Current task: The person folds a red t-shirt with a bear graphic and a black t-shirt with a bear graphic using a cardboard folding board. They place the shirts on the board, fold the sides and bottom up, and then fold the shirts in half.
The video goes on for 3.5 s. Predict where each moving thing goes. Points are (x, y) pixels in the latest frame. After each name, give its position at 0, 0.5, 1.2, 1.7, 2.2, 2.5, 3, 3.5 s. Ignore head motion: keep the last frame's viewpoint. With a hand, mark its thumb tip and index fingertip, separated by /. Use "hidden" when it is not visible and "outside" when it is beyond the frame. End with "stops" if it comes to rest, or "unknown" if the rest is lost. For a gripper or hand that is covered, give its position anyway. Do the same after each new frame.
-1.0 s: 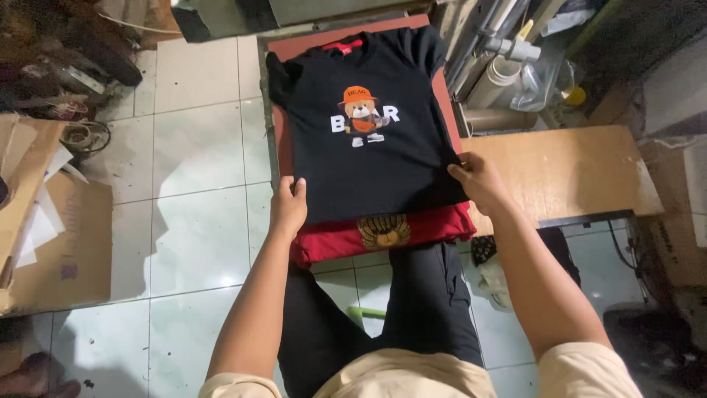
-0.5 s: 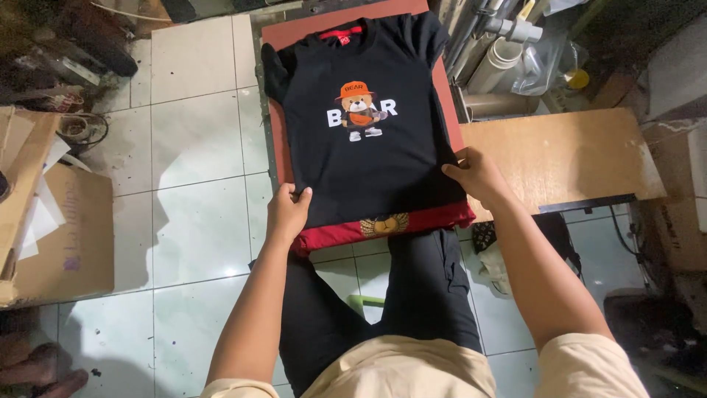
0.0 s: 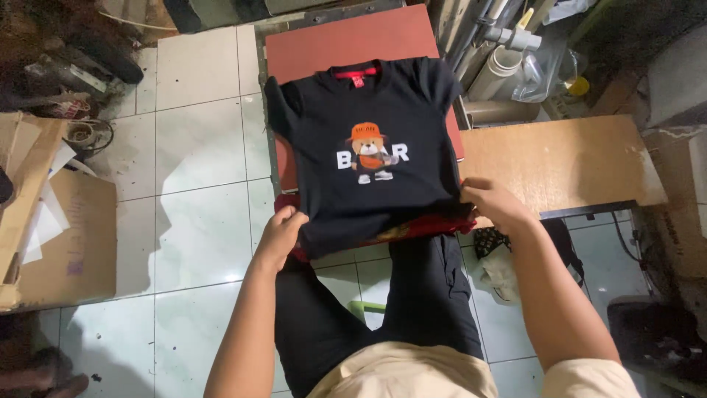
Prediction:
black t-shirt with bear graphic: (371, 161) (372, 161) (383, 152) (359, 86) (367, 121) (368, 127) stops
left hand: (306, 218)/(304, 224) (300, 192)/(302, 191) (268, 150)/(271, 158) (290, 120)/(289, 133) (302, 174)/(299, 177) (309, 185)/(301, 191) (311, 200)/(302, 201) (312, 185)/(302, 184)
right hand: (459, 193)/(458, 197) (461, 171)/(462, 172) (500, 110)/(508, 93) (439, 100)/(449, 86) (450, 148)/(456, 139) (450, 158)/(460, 153) (451, 168)/(460, 161) (445, 161)/(454, 155)

